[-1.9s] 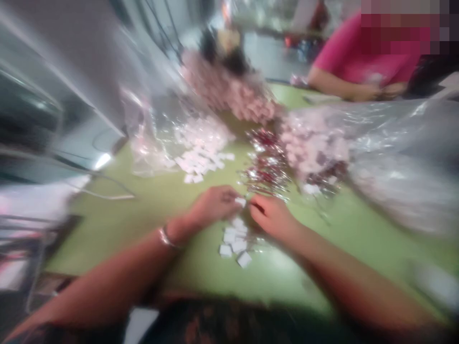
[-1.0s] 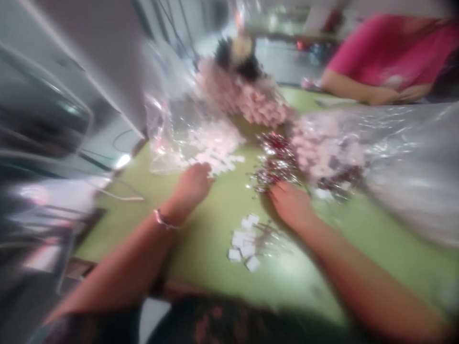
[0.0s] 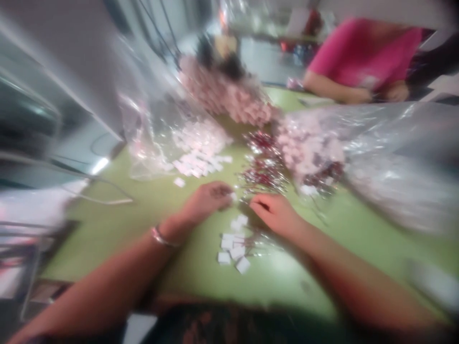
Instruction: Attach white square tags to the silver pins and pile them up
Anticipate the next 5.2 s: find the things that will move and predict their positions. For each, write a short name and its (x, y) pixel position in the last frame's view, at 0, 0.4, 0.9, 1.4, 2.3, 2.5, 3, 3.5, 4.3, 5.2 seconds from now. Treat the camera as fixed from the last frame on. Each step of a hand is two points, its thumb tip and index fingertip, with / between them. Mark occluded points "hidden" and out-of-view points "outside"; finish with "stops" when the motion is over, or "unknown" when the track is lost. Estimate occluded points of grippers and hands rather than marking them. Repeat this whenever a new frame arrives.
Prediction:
white square tag: (233, 196) (239, 205) (245, 210) (243, 221) (243, 221) (243, 221) hidden hidden hidden hidden
white square tag: (179, 182) (179, 182) (179, 182) (198, 187) (233, 197) (235, 199) (240, 210) (232, 223) stops
silver pin: (247, 200) (248, 204) (250, 211) hidden hidden hidden hidden hidden hidden hidden
silver pin: hidden hidden hidden hidden (247, 198) (246, 201) (248, 209) hidden hidden hidden
silver pin: hidden hidden hidden hidden hidden hidden hidden (251, 195) (245, 196) (241, 207)
left hand: (233, 199)/(232, 194) (239, 207)/(241, 202) (243, 211)/(245, 207) (208, 181)/(200, 193) (235, 202)/(236, 192) (236, 204)/(238, 195) (242, 214)/(246, 206) (214, 178)/(213, 177) (235, 199)/(237, 187) (234, 190)/(239, 190)
right hand: (253, 205)/(253, 213) (251, 212)/(257, 222) (252, 212)/(253, 221) (259, 193)/(260, 195) (255, 201)/(254, 209) (253, 204)/(255, 216) (251, 207)/(254, 216) (255, 199)/(257, 207) (256, 200)/(251, 202) (248, 213)/(252, 225)

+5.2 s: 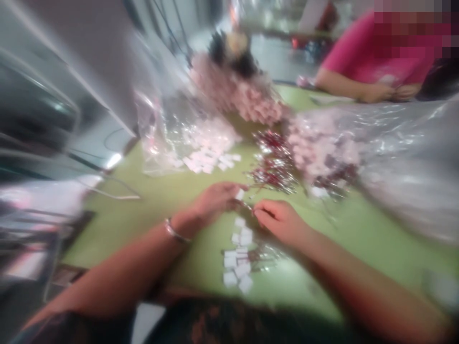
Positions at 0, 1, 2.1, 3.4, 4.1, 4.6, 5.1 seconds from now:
white square tag: (240, 194) (249, 206) (239, 218) (239, 218) (239, 218) (239, 218) hidden
white square tag: hidden hidden (215, 179) (241, 192) (243, 195) (248, 201) (247, 205)
left hand: (243, 188)/(247, 189) (250, 209)/(253, 203) (218, 182)/(220, 178) (243, 195)/(243, 190) (243, 196)/(245, 191) (248, 204)/(251, 199) (198, 170)/(197, 171)
right hand: (256, 213)/(260, 224) (258, 211)/(260, 220) (260, 199)/(258, 200) (261, 198)/(258, 201) (258, 204)/(257, 210) (255, 203)/(259, 213) (259, 214)/(261, 223)

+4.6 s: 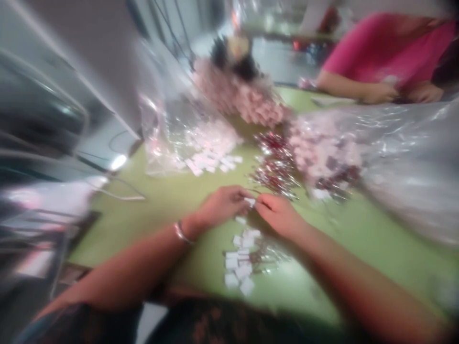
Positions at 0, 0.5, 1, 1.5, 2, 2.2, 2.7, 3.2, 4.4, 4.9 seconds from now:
white square tag: hidden hidden (213, 180) (233, 189) (238, 190) (243, 197) (243, 198) (242, 197) (248, 213) (248, 213)
silver pin: hidden hidden hidden (248, 198) (255, 196) (254, 197) (256, 197) (254, 200) (263, 222) (263, 222)
left hand: (249, 205)/(252, 200) (200, 172)/(199, 172) (215, 182)/(217, 178) (236, 183)/(238, 186) (241, 196)/(241, 185) (242, 196)/(244, 193) (242, 200)/(247, 194) (242, 198)/(243, 196) (212, 174)/(213, 175) (220, 179)/(223, 176)
right hand: (256, 205)/(261, 215) (260, 215)/(263, 225) (264, 192)/(265, 196) (257, 206)/(253, 210) (263, 199)/(259, 203) (263, 199)/(258, 202) (264, 200)/(262, 204) (265, 206)/(264, 213) (259, 203)/(260, 208) (272, 186)/(269, 189)

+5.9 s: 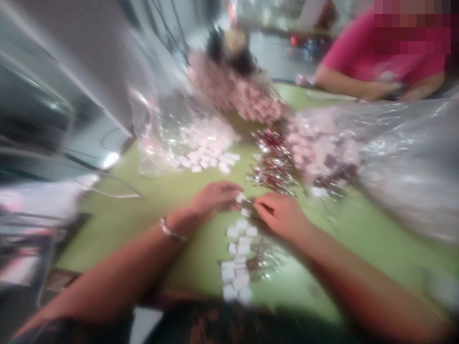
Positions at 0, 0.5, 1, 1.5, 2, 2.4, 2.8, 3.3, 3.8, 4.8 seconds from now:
white square tag: (240, 198) (245, 206) (246, 206) (243, 216) (243, 216) (243, 216) (243, 216) (243, 216) (243, 216) hidden
white square tag: hidden hidden hidden hidden (229, 184) (232, 189) (237, 192) (241, 192) (241, 197) (247, 203)
silver pin: hidden hidden hidden hidden hidden (259, 190) (251, 197) (253, 197) (251, 200) hidden
left hand: (243, 193)/(242, 192) (247, 207)/(243, 206) (248, 206)/(245, 205) (225, 179)/(229, 178) (227, 186)/(231, 183) (236, 188)/(233, 183) (240, 189)/(239, 187) (241, 193)/(244, 186) (242, 196)/(240, 193) (250, 205)/(250, 204)
right hand: (257, 205)/(256, 211) (258, 209)/(263, 219) (256, 207)/(259, 215) (272, 186)/(270, 188) (267, 192)/(268, 196) (264, 194)/(263, 198) (259, 202)/(258, 206) (260, 201)/(259, 204) (259, 204)/(258, 207) (262, 194)/(265, 202)

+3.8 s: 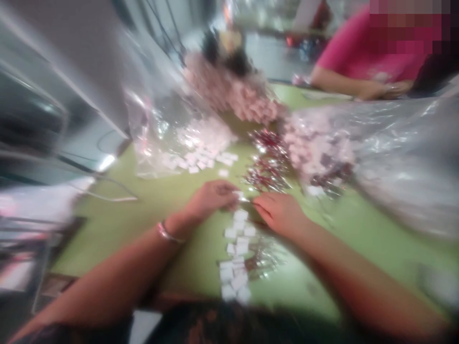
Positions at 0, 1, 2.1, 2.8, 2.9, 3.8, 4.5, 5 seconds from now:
white square tag: (239, 197) (244, 203) (243, 217) hidden hidden hidden hidden hidden
white square tag: (224, 173) (224, 173) (236, 188) (242, 197) (242, 197) (249, 210) stops
white square tag: hidden hidden hidden hidden hidden (203, 172) (236, 192) (238, 195)
silver pin: hidden hidden (250, 194) (249, 200) (248, 200) (260, 222) stops
left hand: (240, 196)/(238, 193) (247, 205)/(247, 204) (237, 192)/(237, 184) (246, 202)/(245, 195) (247, 202)/(246, 195) (206, 173)/(207, 169) (238, 189)/(240, 187) (241, 191)/(240, 191)
right hand: (257, 204)/(256, 207) (260, 194)/(262, 201) (257, 200)/(262, 211) (252, 204)/(257, 214) (251, 204)/(255, 214) (265, 188)/(262, 189) (262, 192)/(258, 195) (259, 198)/(257, 203)

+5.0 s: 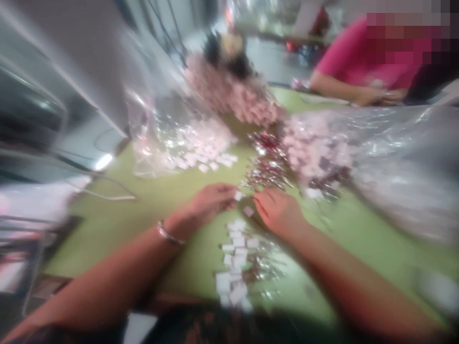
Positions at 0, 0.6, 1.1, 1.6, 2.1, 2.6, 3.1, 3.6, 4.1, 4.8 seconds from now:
white square tag: (238, 196) (244, 206) (241, 223) (241, 223) (241, 223) (241, 223) (241, 223) hidden hidden hidden
white square tag: hidden hidden hidden (224, 180) (235, 192) (240, 198) (240, 200) (243, 208) (238, 208) (238, 208)
silver pin: (250, 196) (250, 207) hidden hidden hidden hidden hidden hidden hidden hidden
silver pin: hidden hidden hidden hidden (250, 197) (250, 200) (251, 201) (250, 209) (251, 217) (251, 217)
left hand: (240, 193)/(240, 192) (245, 204)/(245, 203) (206, 172)/(210, 170) (227, 183)/(225, 179) (238, 197)/(238, 189) (237, 200)/(240, 195) (239, 201)/(241, 198) (242, 210)/(248, 207) (215, 177)/(220, 172) (225, 183)/(224, 178)
right hand: (259, 199)/(256, 204) (253, 205)/(252, 212) (252, 223)/(253, 230) (263, 193)/(262, 195) (259, 202)/(258, 206) (258, 205)/(255, 212) (259, 205)/(256, 211) (253, 209)/(255, 217) (262, 193)/(261, 199) (263, 190)/(261, 193)

